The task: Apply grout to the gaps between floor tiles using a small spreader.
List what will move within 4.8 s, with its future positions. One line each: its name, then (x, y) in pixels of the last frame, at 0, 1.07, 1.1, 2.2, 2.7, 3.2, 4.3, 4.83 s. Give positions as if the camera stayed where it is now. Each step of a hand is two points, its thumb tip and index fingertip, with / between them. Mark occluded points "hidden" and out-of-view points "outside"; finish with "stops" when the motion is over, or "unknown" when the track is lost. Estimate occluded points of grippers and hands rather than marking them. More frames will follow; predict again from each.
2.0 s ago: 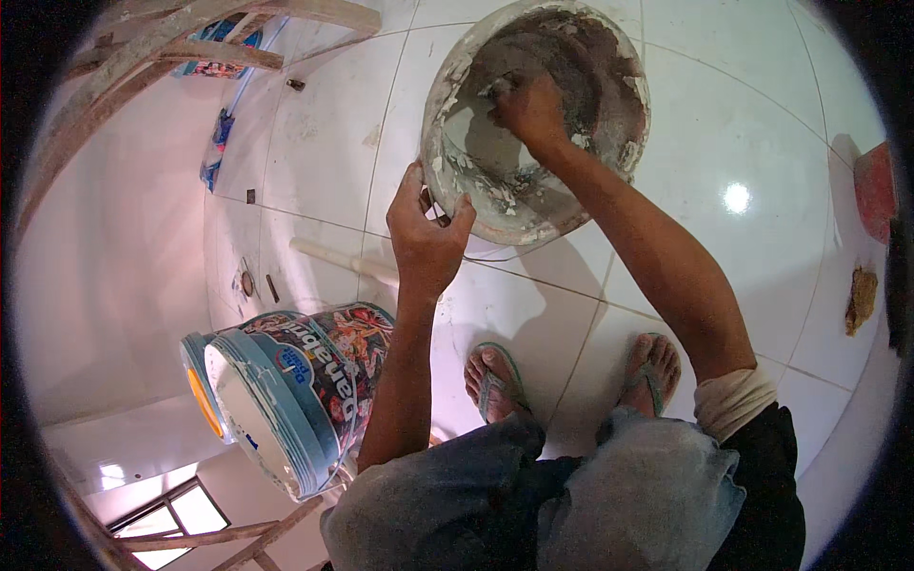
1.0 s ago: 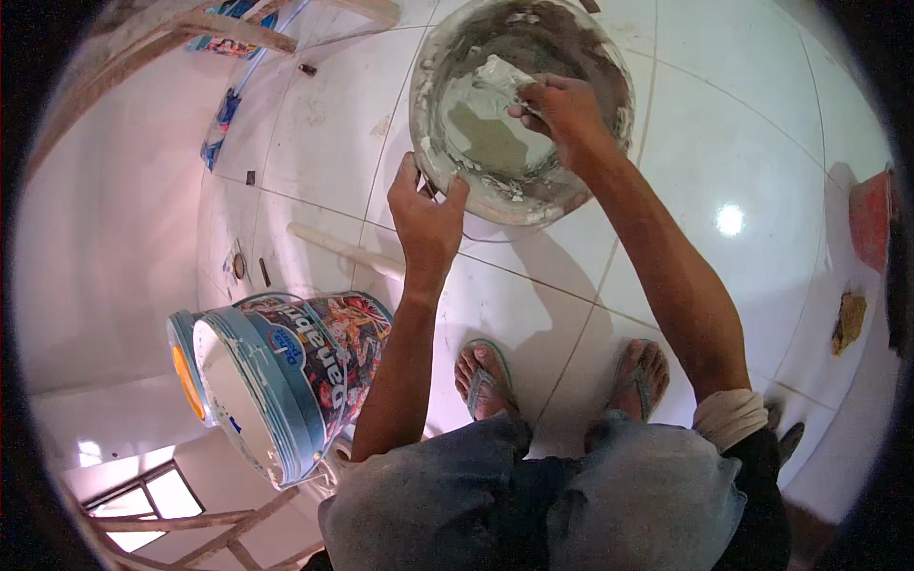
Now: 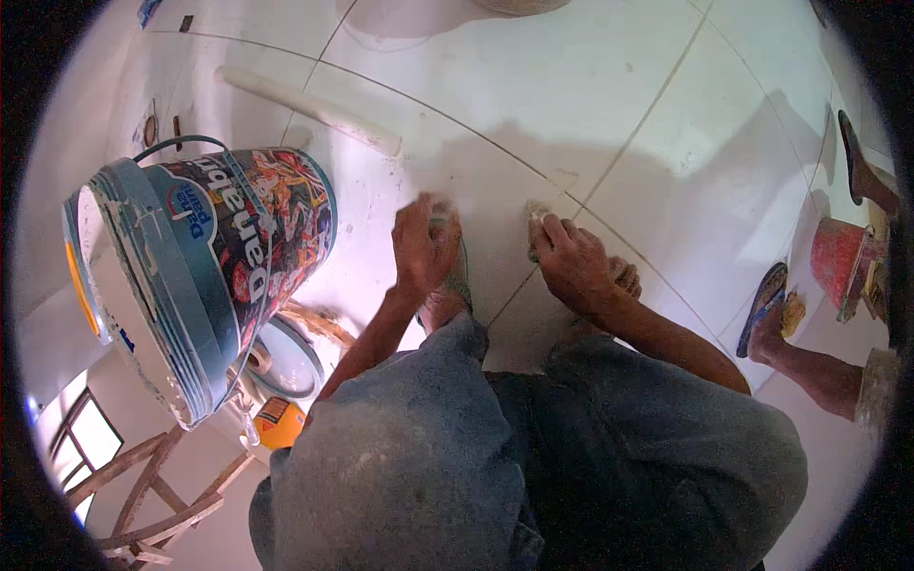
small grout spreader: (537, 224) (570, 230) (578, 217) (568, 185) (569, 202) (502, 231) (550, 233) (615, 180)
left hand: (452, 216)/(442, 204) (459, 242)/(449, 222) stops
right hand: (543, 239)/(545, 230) (579, 246)/(575, 222) (582, 243)/(581, 217) (567, 215)/(566, 193) (576, 226)/(573, 207) (520, 242)/(519, 218) (569, 243)/(557, 218) (616, 198)/(608, 176)

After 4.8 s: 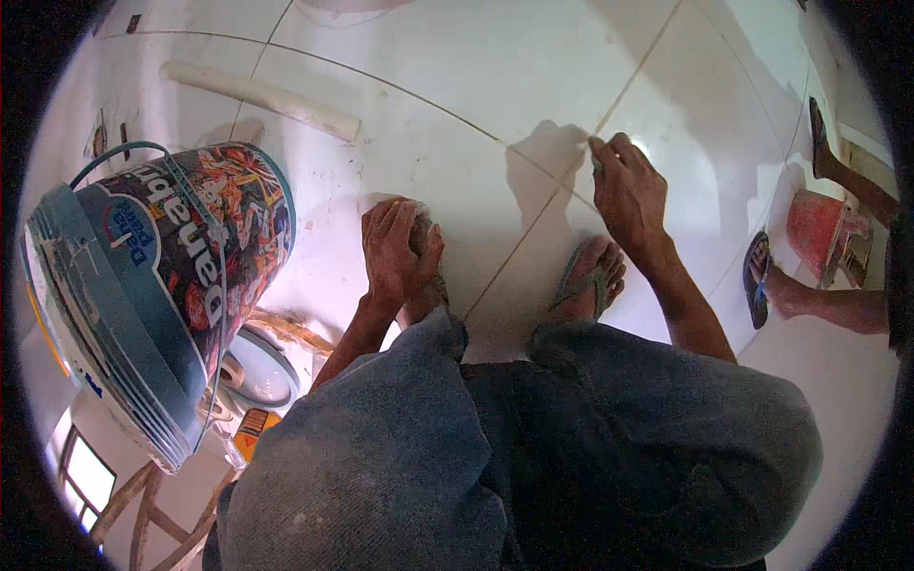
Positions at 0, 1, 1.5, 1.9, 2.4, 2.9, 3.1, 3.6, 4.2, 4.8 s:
small grout spreader: (594, 154) (612, 110) (584, 183) (588, 182) (593, 192) (593, 157) (606, 142) (610, 121) (595, 160) (619, 117)
right hand: (596, 174)/(587, 151) (624, 125)/(613, 113) (613, 213)/(596, 185) (614, 208)/(590, 179) (613, 212)/(590, 189) (618, 178)/(593, 156) (639, 154)/(609, 141) (640, 161)/(615, 137) (618, 176)/(601, 162) (650, 150)/(622, 125)

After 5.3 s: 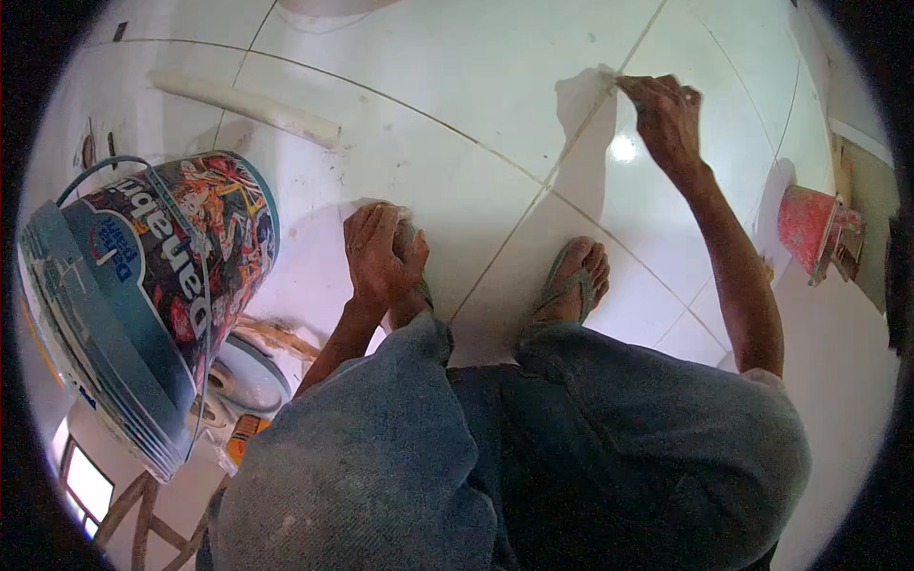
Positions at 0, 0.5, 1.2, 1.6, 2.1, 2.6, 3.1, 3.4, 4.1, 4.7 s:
small grout spreader: (618, 81) (617, 98) (477, 158) (466, 139) (466, 183) (421, 193) (473, 130) (498, 60) outside outside
white plastic pipe: (246, 103) (246, 103) (246, 103) (246, 103) (246, 103) (246, 103) (246, 103) (217, 97) (207, 100) (207, 100)
left hand: (417, 235)/(406, 214) (417, 235)/(405, 213) (416, 235)/(401, 212) (415, 234)/(401, 211) (413, 237)/(405, 215) (409, 237)/(401, 212) (404, 219)/(392, 193) (363, 140)/(347, 116) (396, 180)/(387, 162) (414, 234)/(408, 214)
right hand: (643, 108)/(620, 84) (643, 123)/(623, 104) (492, 186)/(484, 170) (465, 168)/(472, 151) (475, 194)/(480, 183) (438, 195)/(438, 179) (471, 155)/(470, 137) (527, 76)/(519, 59) outside outside

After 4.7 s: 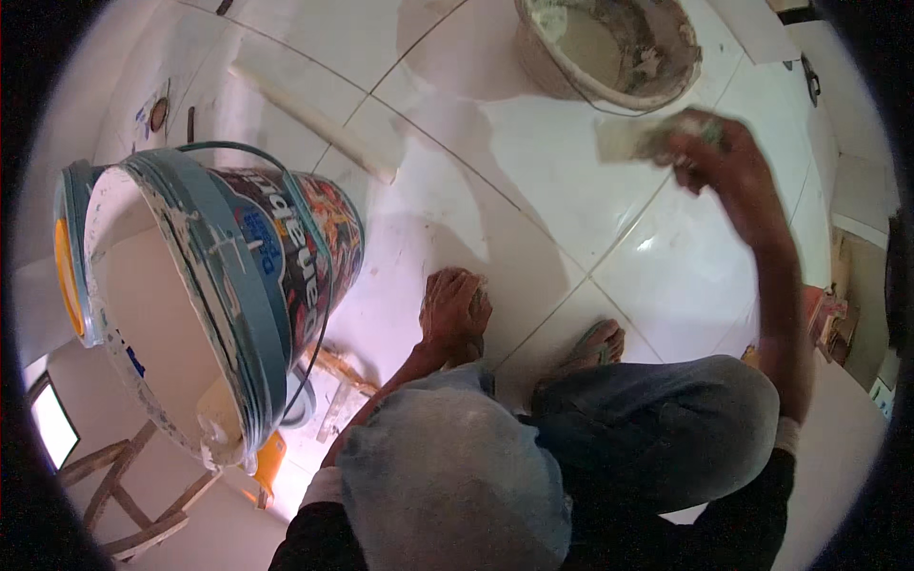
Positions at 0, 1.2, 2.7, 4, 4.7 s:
small grout spreader: (636, 140) (499, 247) (557, 277) (573, 289) (599, 297)
right hand: (675, 139)/(667, 143) (513, 257)/(512, 245) (569, 282)/(566, 274) (586, 307)/(577, 290) (611, 327)/(599, 300)

